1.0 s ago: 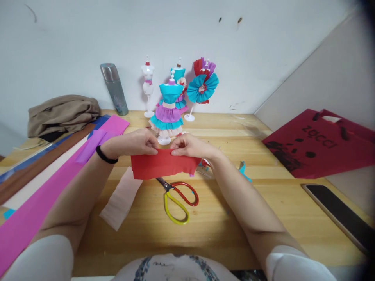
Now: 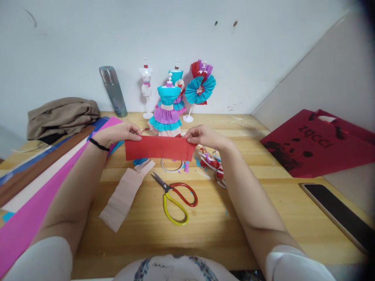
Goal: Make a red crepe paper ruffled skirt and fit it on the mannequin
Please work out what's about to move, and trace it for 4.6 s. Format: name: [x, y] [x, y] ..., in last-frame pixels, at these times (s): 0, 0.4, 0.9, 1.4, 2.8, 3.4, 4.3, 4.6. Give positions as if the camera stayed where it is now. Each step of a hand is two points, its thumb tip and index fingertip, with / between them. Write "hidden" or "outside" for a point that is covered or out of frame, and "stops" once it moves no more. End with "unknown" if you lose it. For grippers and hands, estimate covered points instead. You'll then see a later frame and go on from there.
red crepe paper strip: [161, 148] [161, 147] [160, 145] [157, 150] [170, 147] [173, 168] [167, 150] [169, 152]
left hand: [142, 141]/[139, 140] [146, 141]/[143, 140] [144, 138]/[141, 136] [135, 142]/[134, 141] [156, 142]/[150, 144] [168, 155]/[160, 158] [156, 132]/[161, 123] [156, 130]/[159, 123]
right hand: [187, 142]/[186, 143] [183, 143]/[184, 143] [182, 142]/[186, 143] [183, 149]/[188, 149] [197, 135]/[204, 138] [171, 161]/[168, 156] [170, 145]/[173, 145] [170, 145]/[172, 146]

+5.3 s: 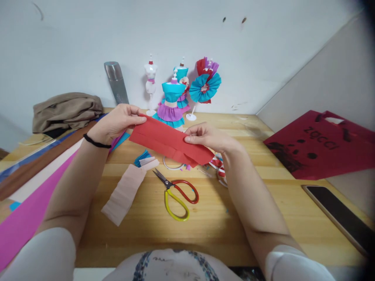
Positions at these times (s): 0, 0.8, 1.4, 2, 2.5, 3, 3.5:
red crepe paper strip: [170, 142] [170, 142] [171, 144] [170, 146] [169, 147] [165, 151] [163, 149]
left hand: [149, 123]/[146, 122] [145, 125]/[147, 119] [146, 125]/[144, 128] [144, 128]/[143, 128] [145, 130]/[145, 131] [144, 132]/[143, 133] [143, 127]/[143, 128]
right hand: [182, 142]/[183, 143] [185, 142]/[190, 142] [186, 143]/[190, 143] [185, 145]/[190, 144] [183, 148]/[183, 147] [172, 148]/[179, 153] [172, 146]/[179, 152]

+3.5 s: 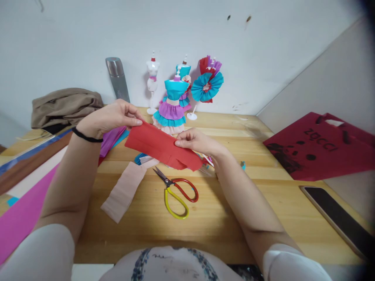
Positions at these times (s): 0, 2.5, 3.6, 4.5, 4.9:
red crepe paper strip: [163, 147] [201, 150] [170, 127] [153, 118] [152, 117]
left hand: [144, 124]/[144, 125] [187, 157]/[188, 153] [170, 106]/[171, 107] [158, 103]/[157, 101] [156, 103]/[154, 99]
right hand: [173, 144]/[179, 150] [213, 118]/[205, 129] [183, 129]/[184, 138] [170, 147]/[175, 147] [171, 149]/[171, 146]

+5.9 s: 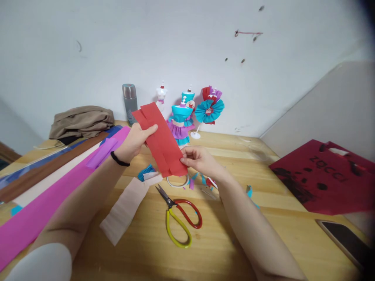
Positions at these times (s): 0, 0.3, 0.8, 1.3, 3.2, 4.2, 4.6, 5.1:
red crepe paper strip: [161, 140] [162, 138] [162, 128] [158, 130] [183, 157] [162, 139] [153, 127] [155, 129]
left hand: [161, 125]/[158, 124] [163, 125]/[157, 130] [169, 126]/[172, 127] [164, 124]/[163, 123] [190, 149]/[187, 144] [168, 128]/[165, 126] [156, 117]/[153, 114] [156, 119]/[155, 117]
right hand: [180, 162]/[180, 162] [183, 159]/[184, 162] [186, 152]/[183, 155] [180, 155]/[177, 153] [205, 125]/[192, 150] [177, 155]/[182, 160] [181, 196]/[181, 199] [183, 216]/[175, 195]

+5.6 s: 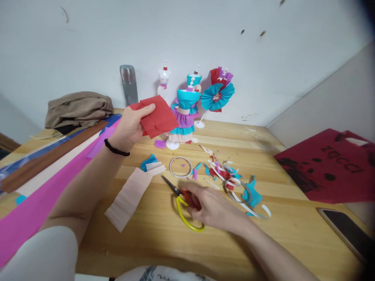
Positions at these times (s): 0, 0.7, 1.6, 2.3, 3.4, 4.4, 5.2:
red crepe paper strip: [156, 116] [157, 117] [182, 136] [167, 122] [185, 140] [191, 150] [192, 151]
scissors with red and yellow handles: [182, 200] [210, 150] [210, 144] [208, 147] [222, 139] [219, 144] [222, 143]
left hand: [157, 104]/[158, 103] [160, 103]/[159, 104] [188, 128]/[189, 126] [170, 111]/[169, 110] [192, 133]/[193, 130] [199, 134]/[198, 135] [201, 138]/[202, 136]
right hand: [193, 208]/[180, 195] [249, 156]/[183, 147] [195, 143]/[202, 135] [194, 147]/[197, 140] [208, 135]/[208, 131] [199, 145]/[203, 133] [200, 142]/[204, 132]

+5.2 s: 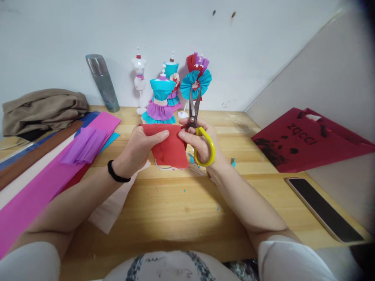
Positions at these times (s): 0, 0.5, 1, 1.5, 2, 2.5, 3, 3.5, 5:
red crepe paper strip: [168, 145] [166, 143] [174, 150] [174, 151] [164, 143] [155, 134] [123, 108] [130, 111] [132, 112]
scissors with red and yellow handles: [195, 133] [194, 135] [200, 130] [199, 132] [192, 134] [189, 136] [170, 160] [174, 155] [172, 161]
left hand: [174, 130]/[177, 128] [172, 130]/[174, 128] [180, 140]/[181, 135] [180, 137]/[180, 135] [170, 127]/[177, 124] [156, 115]/[157, 118] [113, 86]/[116, 89] [119, 89]/[123, 95] [120, 92]/[123, 96]
right hand: [174, 135]/[180, 124] [174, 135]/[179, 124] [179, 132]/[185, 119] [177, 131]/[185, 120] [174, 137]/[180, 125] [170, 143]/[174, 128] [171, 161]/[154, 161] [175, 149]/[158, 155] [170, 158]/[157, 162]

